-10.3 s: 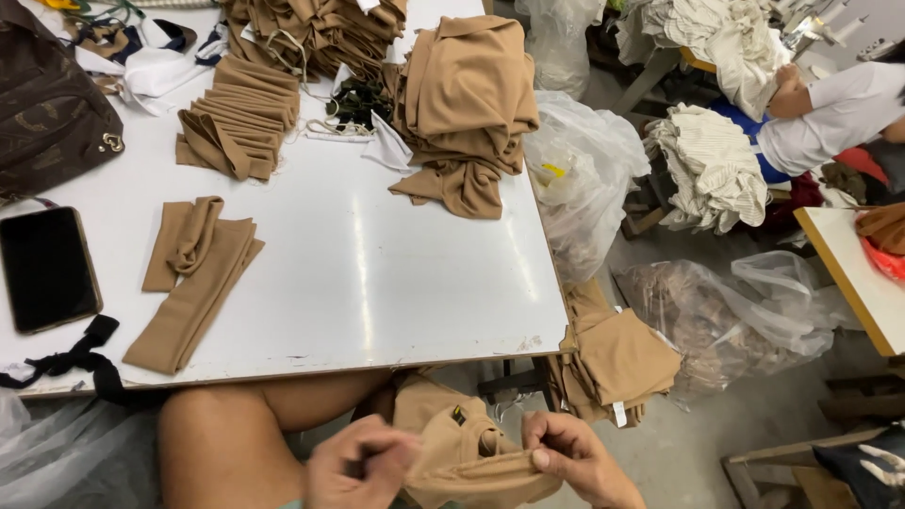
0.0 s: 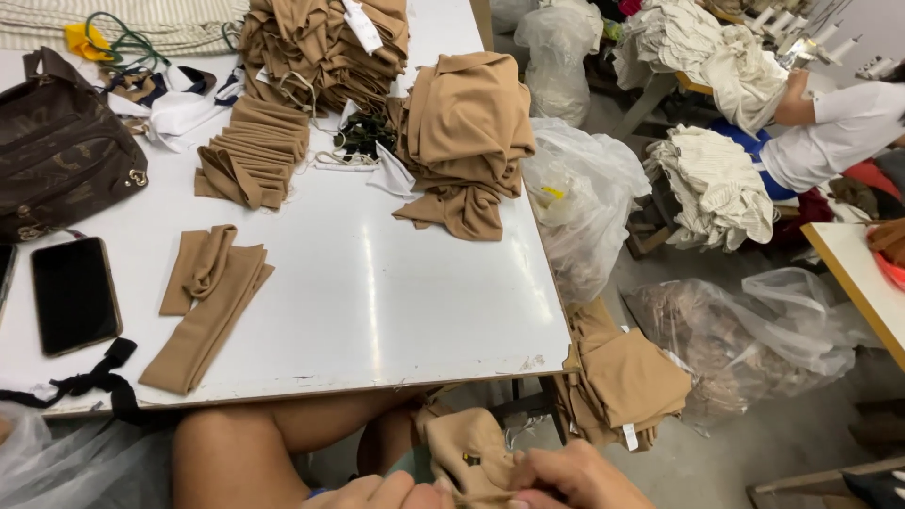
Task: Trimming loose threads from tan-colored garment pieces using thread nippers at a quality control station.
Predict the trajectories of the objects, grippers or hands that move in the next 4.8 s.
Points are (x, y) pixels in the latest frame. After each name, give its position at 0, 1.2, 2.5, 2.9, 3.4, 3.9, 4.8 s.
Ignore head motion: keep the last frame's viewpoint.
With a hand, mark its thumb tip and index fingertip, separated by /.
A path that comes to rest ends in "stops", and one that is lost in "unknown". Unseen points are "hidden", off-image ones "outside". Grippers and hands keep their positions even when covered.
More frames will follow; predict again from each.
tan garment piece: (470, 455) (425, 433) (432, 435) (411, 436) (419, 441) (418, 443) (431, 448)
blue-handled thread nippers: hidden (443, 457) hidden hidden (462, 472) (464, 465) (487, 491)
right hand: (513, 488)/outside outside/(470, 507) (510, 423)/(497, 406) (491, 441)/(483, 421) (493, 449)/(467, 420) (484, 461)/(483, 467) (520, 445)/(513, 422)

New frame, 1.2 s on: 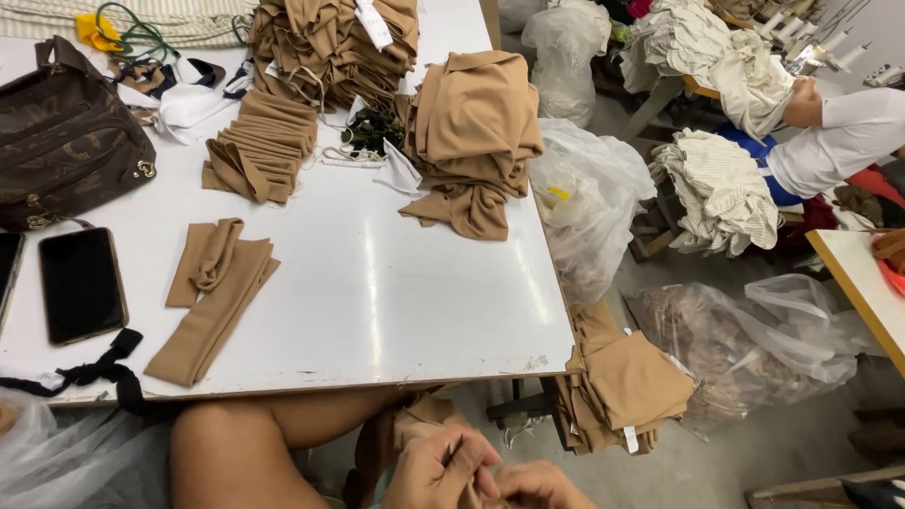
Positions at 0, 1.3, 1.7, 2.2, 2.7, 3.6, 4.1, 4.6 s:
tan garment piece: (431, 428) (436, 431) (415, 432) (422, 437) (422, 439) (435, 444) (440, 437) (419, 463)
blue-handled thread nippers: (450, 452) hidden hidden (466, 468) (468, 461) (490, 488) hidden hidden
left hand: (485, 438)/(495, 464) (486, 434)/(483, 438) (485, 455)/(475, 457) (485, 472)/(455, 480) (490, 453)/(476, 466) (508, 479)/(484, 492) unknown
right hand: outside/(475, 503) (514, 422)/(502, 404) (495, 439)/(487, 419) (496, 448)/(471, 417) (487, 459)/(486, 465) (524, 444)/(516, 421) (462, 462)/(444, 429) (499, 483)/(488, 436)

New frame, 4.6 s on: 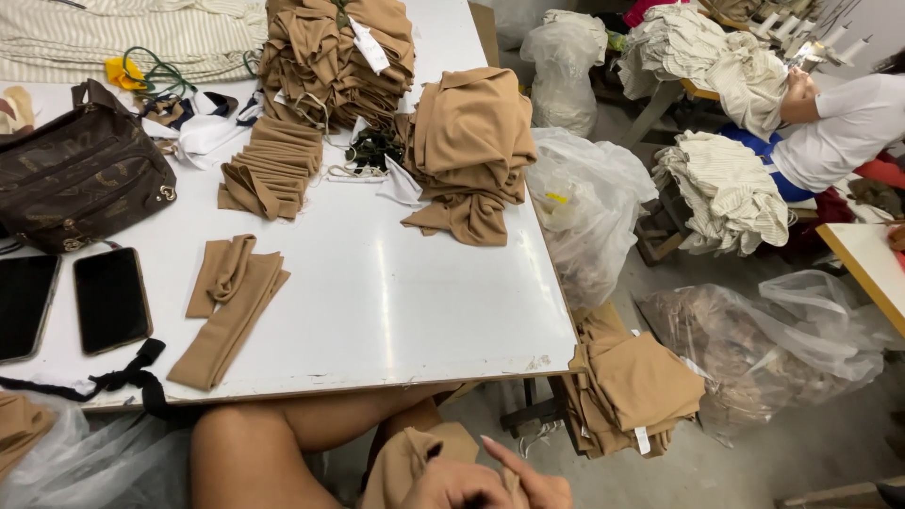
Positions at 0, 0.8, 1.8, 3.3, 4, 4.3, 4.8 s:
tan garment piece: (421, 460) (472, 479) (464, 459) (468, 484) (471, 463) (458, 469) (454, 483)
long loose tan thread: hidden hidden hidden hidden (359, 447) (340, 460) hidden
left hand: (517, 507)/outside (425, 407)/(440, 385) (405, 478)/(383, 484) (473, 467)/(470, 461) (86, 410)/(138, 459) (164, 472)/(159, 481) (186, 436)/(129, 435)
right hand: (503, 482)/(491, 436) (518, 467)/(507, 464) (532, 437)/(521, 443) (483, 478)/(490, 480) (552, 438)/(542, 423) (526, 408)/(525, 390) (514, 397)/(493, 402)

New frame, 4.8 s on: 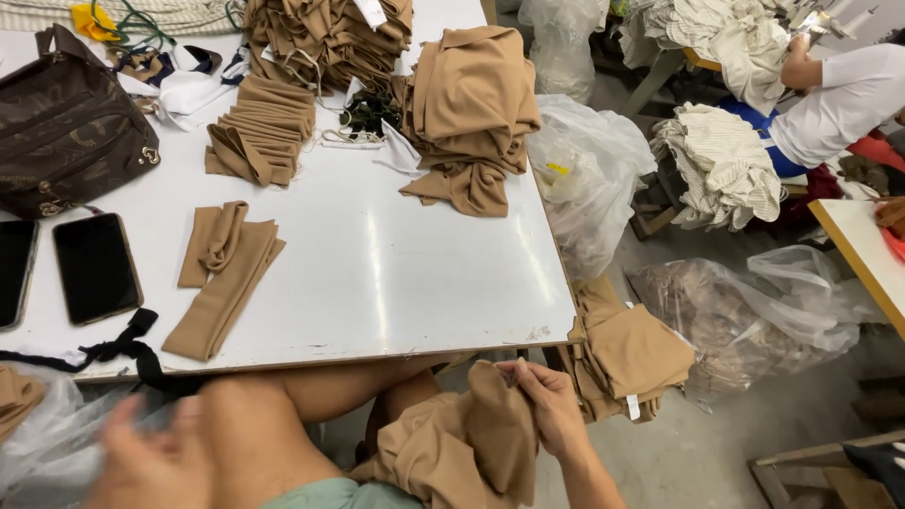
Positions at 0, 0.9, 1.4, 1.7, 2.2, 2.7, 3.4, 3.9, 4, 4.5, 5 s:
tan garment piece: (460, 445) (433, 432) (433, 429) (459, 442) (450, 446) (448, 451) (455, 450) (447, 442) (452, 434) (463, 424) (478, 421)
blue-handled thread nippers: hidden hidden hidden (436, 438) (387, 411) (281, 444) (419, 436) (285, 447) (184, 463) (377, 420) (411, 412)
left hand: (190, 401)/(132, 401) (472, 440)/(469, 423) (471, 439)/(464, 436) (462, 425)/(452, 403) (413, 396)/(416, 409) (269, 395)/(265, 386) (434, 439)/(431, 431) (307, 433)/(305, 431) (207, 432)/(200, 439) (412, 420)/(397, 403) (411, 401)/(413, 403)
right hand: (518, 364)/(497, 369) (461, 403)/(445, 400) (461, 394)/(440, 395) (472, 386)/(448, 381) (484, 381)/(457, 387) (488, 462)/(468, 427) (511, 426)/(473, 416) (491, 405)/(485, 404) (519, 373)/(511, 373) (515, 373)/(509, 381) (560, 350)/(549, 361)

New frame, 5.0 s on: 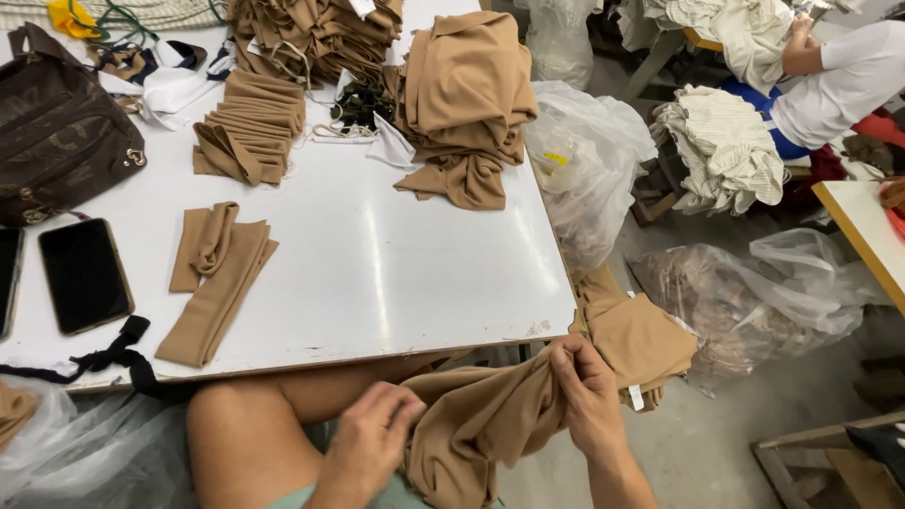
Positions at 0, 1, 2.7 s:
tan garment piece: (478, 421) (472, 422) (491, 353)
blue-handled thread nippers: (409, 413) (481, 393) outside
left hand: (409, 403)/(411, 404) (496, 391)/(486, 386) outside
right hand: (559, 348)/(548, 359) (523, 308)/(514, 326) (562, 278)/(537, 283)

